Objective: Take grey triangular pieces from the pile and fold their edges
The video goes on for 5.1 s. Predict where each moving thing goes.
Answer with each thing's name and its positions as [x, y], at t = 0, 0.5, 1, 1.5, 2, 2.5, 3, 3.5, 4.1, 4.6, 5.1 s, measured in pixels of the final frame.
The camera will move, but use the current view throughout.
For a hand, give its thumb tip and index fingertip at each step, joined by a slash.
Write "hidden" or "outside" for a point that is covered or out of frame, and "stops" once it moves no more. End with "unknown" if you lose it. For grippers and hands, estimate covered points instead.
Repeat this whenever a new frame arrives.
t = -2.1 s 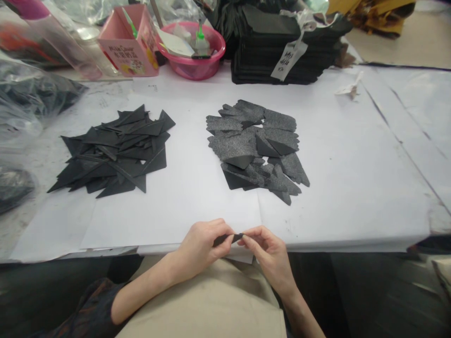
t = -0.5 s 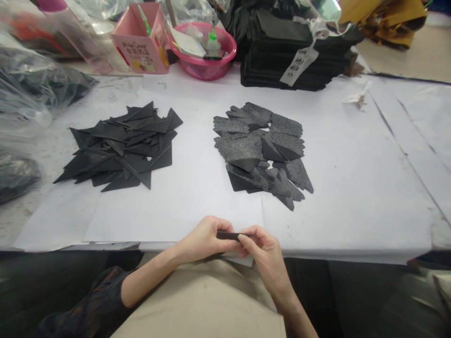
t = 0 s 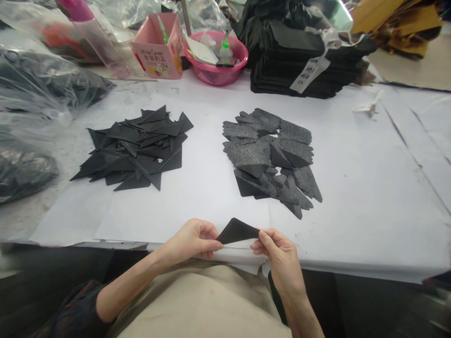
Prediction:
black folded triangular fabric piece: [237, 232] [230, 222] [121, 153] hidden hidden hidden hidden hidden hidden hidden hidden
grey and black triangular fabric piece: [252, 183] [252, 183] [254, 181] [256, 180] [255, 174] [248, 197] [238, 220] [233, 226] [233, 227] [230, 228] [229, 228]
left hand: [225, 245]/[217, 247] [208, 230]/[205, 235] [133, 162]/[135, 155] [156, 178]/[154, 174] [179, 181]/[180, 180] [220, 205]/[224, 199] [223, 194]/[226, 180] [220, 215]/[220, 217] [220, 214]/[227, 206] [219, 216]/[223, 213] [220, 215]/[222, 215]
right hand: [260, 230]/[257, 234] [255, 220]/[254, 226] [265, 187]/[267, 183] [266, 184]/[272, 186] [260, 172]/[258, 170] [250, 206]/[246, 205] [243, 234]/[238, 237] [235, 227]/[235, 224] [232, 217]/[233, 212] [233, 220]/[228, 218] [231, 221]/[226, 215]

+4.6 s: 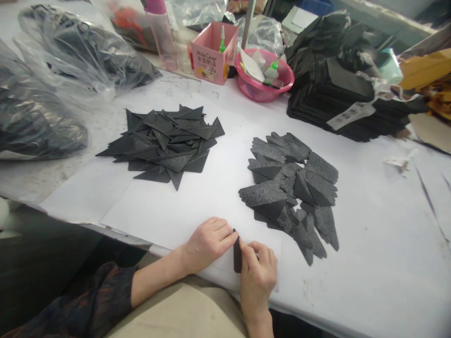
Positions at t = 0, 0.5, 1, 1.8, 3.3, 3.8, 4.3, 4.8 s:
left hand: [233, 239]/[237, 236] [234, 238]/[236, 237] [232, 239]/[236, 236] [230, 238]/[234, 235] [226, 241]/[235, 235] [228, 247]/[238, 239] [233, 251]/[242, 244] [236, 255]/[245, 248]
right hand: [246, 247]/[240, 242] [244, 247]/[239, 239] [244, 248]/[238, 239] [242, 247]/[236, 238] [243, 252]/[238, 241] [250, 259]/[245, 251] [252, 264]/[246, 253] [258, 272]/[252, 261]

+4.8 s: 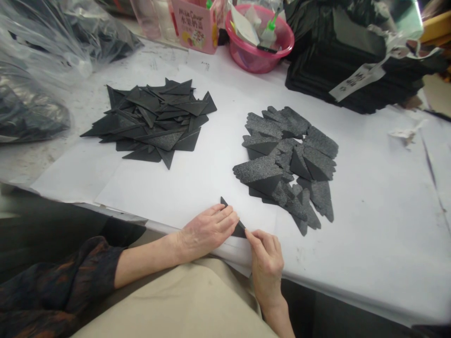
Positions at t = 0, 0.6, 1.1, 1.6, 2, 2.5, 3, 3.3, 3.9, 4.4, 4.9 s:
left hand: [230, 226]/[239, 220] [237, 235]/[246, 228] [240, 237]/[249, 232] [240, 238]/[250, 233] [239, 239]/[252, 233] [238, 240]/[252, 234] [238, 240]/[253, 234] [238, 240]/[252, 235] [239, 238]/[247, 232] [222, 219]/[232, 212] [223, 217]/[232, 211]
right hand: [252, 241]/[246, 231] [256, 244]/[250, 238] [258, 245]/[253, 240] [257, 245]/[255, 240] [258, 246]/[254, 240] [259, 247]/[256, 239] [260, 250]/[254, 240] [260, 250]/[253, 239] [251, 246]/[249, 232] [259, 254]/[255, 241] [245, 231]/[251, 230]

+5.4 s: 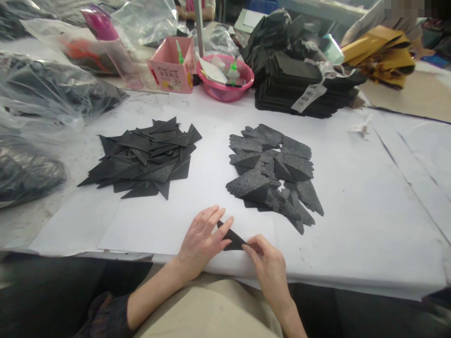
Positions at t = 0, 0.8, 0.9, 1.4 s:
left hand: [228, 236]/[232, 222] [232, 234]/[229, 239] [232, 234]/[230, 238] [222, 227]/[219, 234]
right hand: [245, 245]/[247, 251] [255, 241]/[252, 234] [254, 239]/[251, 232] [248, 231]/[249, 238]

